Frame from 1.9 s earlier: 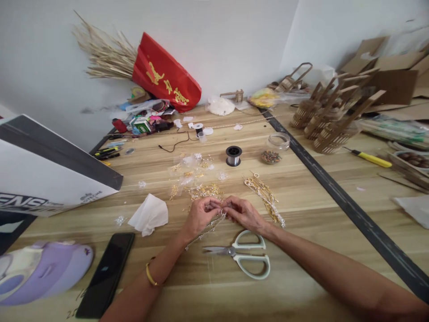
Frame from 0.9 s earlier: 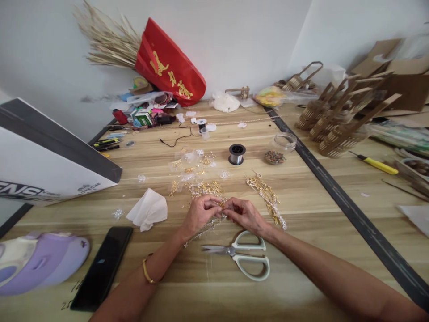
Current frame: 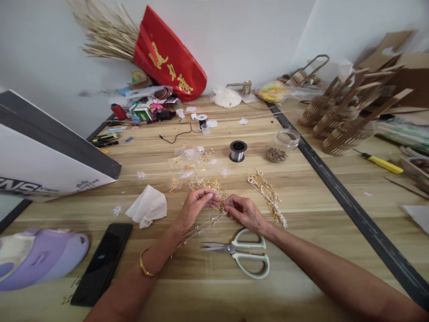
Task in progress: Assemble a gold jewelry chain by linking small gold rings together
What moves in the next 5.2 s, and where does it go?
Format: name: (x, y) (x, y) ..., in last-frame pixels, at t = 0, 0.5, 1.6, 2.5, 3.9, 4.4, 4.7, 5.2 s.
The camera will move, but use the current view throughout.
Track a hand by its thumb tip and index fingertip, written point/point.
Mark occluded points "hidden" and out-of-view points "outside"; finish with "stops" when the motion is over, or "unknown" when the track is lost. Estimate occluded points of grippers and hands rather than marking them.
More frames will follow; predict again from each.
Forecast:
left hand: (216, 195)/(218, 195) (206, 188)/(205, 185) (197, 181)/(192, 179) (197, 184)/(195, 177) (195, 182)/(194, 180) (196, 182)/(197, 184) (202, 180)/(204, 182) (200, 181)/(202, 183)

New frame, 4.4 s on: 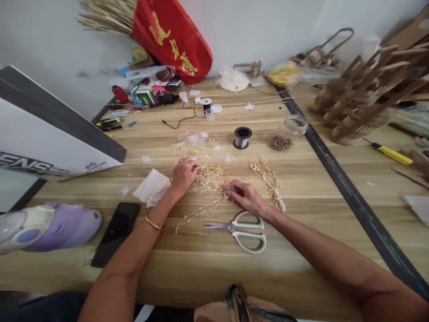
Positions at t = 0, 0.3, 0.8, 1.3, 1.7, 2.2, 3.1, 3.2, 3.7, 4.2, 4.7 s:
thin gold beaded chain with ring clasp: (201, 210) (200, 209) (202, 209) (201, 209) (201, 209) (201, 209) (211, 205) (211, 205) (213, 204) (210, 205) (214, 203)
left hand: (199, 167)/(200, 168) (205, 165)/(207, 167) (204, 166)/(205, 168) (203, 166)/(206, 169) (202, 168)/(205, 168) (205, 166)/(207, 166) (227, 191)/(227, 192) stops

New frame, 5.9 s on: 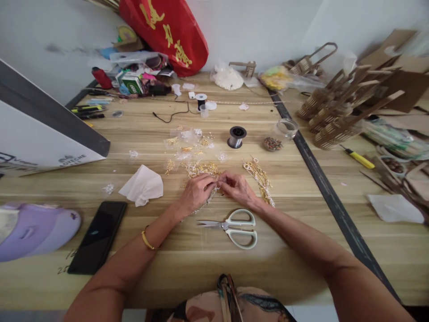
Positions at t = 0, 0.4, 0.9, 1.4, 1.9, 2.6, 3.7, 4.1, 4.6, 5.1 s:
thin gold beaded chain with ring clasp: (205, 201) (198, 204) stops
right hand: (219, 184)/(219, 186) (222, 184)/(218, 182) (220, 185)/(218, 182) (222, 183)/(219, 181) (219, 188)/(215, 178) (221, 183)/(219, 185) stops

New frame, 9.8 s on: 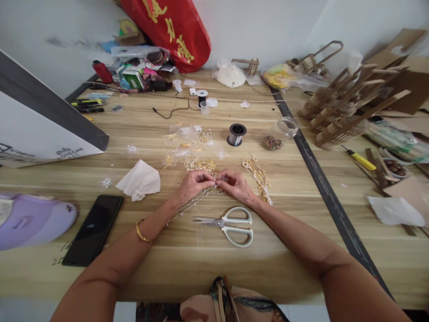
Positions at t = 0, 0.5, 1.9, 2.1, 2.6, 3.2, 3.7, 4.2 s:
right hand: (217, 183)/(217, 182) (217, 183)/(217, 183) (218, 181)/(218, 181) (229, 169)/(227, 170) (257, 153)/(256, 151) (243, 173)/(242, 175) (246, 167)/(244, 167) (237, 164)/(224, 158)

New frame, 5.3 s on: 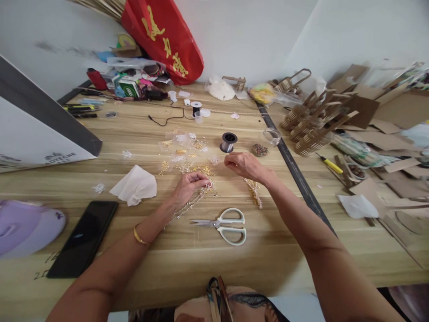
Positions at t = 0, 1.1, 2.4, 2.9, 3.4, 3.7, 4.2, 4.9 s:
right hand: (230, 164)/(228, 167) (212, 183)/(211, 184) (211, 179)/(210, 180) stops

